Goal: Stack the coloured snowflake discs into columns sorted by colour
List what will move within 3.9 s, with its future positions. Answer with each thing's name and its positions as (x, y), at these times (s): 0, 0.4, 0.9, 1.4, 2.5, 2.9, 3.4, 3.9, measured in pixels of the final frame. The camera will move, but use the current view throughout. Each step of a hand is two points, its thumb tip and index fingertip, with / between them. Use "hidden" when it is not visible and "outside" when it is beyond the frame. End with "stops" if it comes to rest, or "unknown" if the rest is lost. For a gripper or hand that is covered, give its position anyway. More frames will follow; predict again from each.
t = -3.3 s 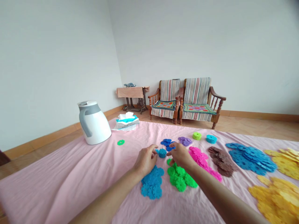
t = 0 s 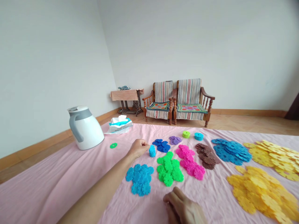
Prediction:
light blue snowflake disc: hidden hidden hidden hidden (144, 173) (144, 166) (142, 162) (142, 162)
left hand: (149, 147)/(149, 150) (148, 148)/(147, 151) (153, 155)/(156, 145) (154, 153)/(157, 149) (143, 176)/(146, 173) (144, 167)/(147, 166) (139, 158)/(142, 156) (141, 164)/(143, 161)

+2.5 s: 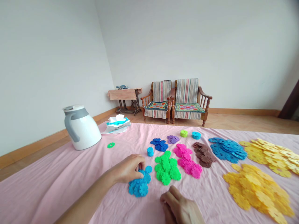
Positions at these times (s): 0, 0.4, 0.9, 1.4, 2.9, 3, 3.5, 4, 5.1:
light blue snowflake disc: (142, 172) (141, 166) (139, 162) stops
light blue snowflake disc: hidden hidden hidden (139, 160) (150, 148) stops
left hand: (140, 176)/(143, 173) (142, 167)/(144, 165) (137, 158)/(140, 156) (139, 164)/(140, 161) (147, 150)/(152, 143) (148, 150)/(151, 144) (150, 156)/(156, 145) (143, 151)/(146, 147) (138, 164)/(139, 159)

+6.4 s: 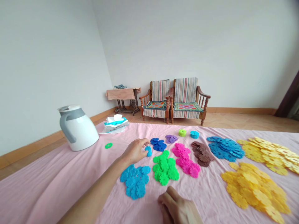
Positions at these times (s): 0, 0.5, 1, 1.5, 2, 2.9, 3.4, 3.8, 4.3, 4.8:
light blue snowflake disc: hidden (147, 169) (145, 163) (139, 153) (139, 154) (139, 154) (139, 154) hidden hidden hidden
light blue snowflake disc: hidden hidden hidden (131, 167) (131, 166) (138, 149) (139, 150) (139, 152) stops
left hand: (146, 151)/(151, 146) (145, 168)/(147, 165) (144, 167)/(146, 163) (139, 155)/(141, 150) (130, 169)/(133, 165) (139, 149)/(137, 151) (140, 152)/(140, 150) (139, 156)/(142, 149) (138, 156)/(143, 151) (139, 177)/(142, 169)

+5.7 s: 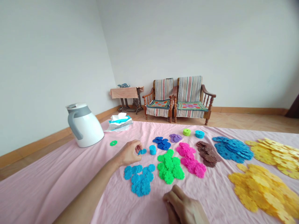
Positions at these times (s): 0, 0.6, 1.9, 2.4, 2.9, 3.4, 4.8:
light blue snowflake disc: (151, 168) (151, 168) (151, 168) (151, 167) (143, 148) stops
left hand: (139, 156)/(142, 152) (142, 153)/(146, 150) (151, 173)/(156, 167) (149, 170)/(153, 168) (143, 146)/(142, 145) (144, 147)/(144, 147) (142, 154)/(147, 146)

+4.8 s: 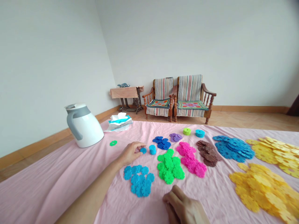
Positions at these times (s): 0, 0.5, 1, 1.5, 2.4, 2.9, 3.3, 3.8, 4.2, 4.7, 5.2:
light blue snowflake disc: (145, 170) (145, 170) (145, 170) (146, 165) (140, 147) (143, 150) (143, 150) (144, 150) (144, 150) (144, 150) hidden
light blue snowflake disc: hidden hidden hidden hidden (139, 169) (139, 169) (139, 169) (139, 169) (139, 169) (139, 167) (143, 161)
left hand: (141, 154)/(147, 146) (141, 153)/(147, 147) (144, 176)/(148, 169) (144, 169)/(149, 164) (137, 151)/(142, 146) (139, 153)/(145, 149) (139, 153)/(146, 149) (142, 154)/(145, 146) (140, 164)/(140, 162) (136, 171)/(139, 167) (139, 166)/(144, 161)

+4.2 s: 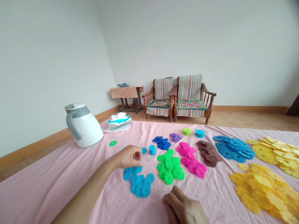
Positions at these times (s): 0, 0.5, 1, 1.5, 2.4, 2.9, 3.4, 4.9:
light blue snowflake disc: (139, 169) (139, 167) (143, 161) (142, 148) stops
left hand: (140, 164)/(140, 162) (136, 172)/(139, 167) (139, 166)/(144, 161) (141, 151)/(144, 148) (140, 152)/(144, 149) (142, 152)/(144, 150) (144, 154)/(150, 150) (139, 152)/(140, 153)

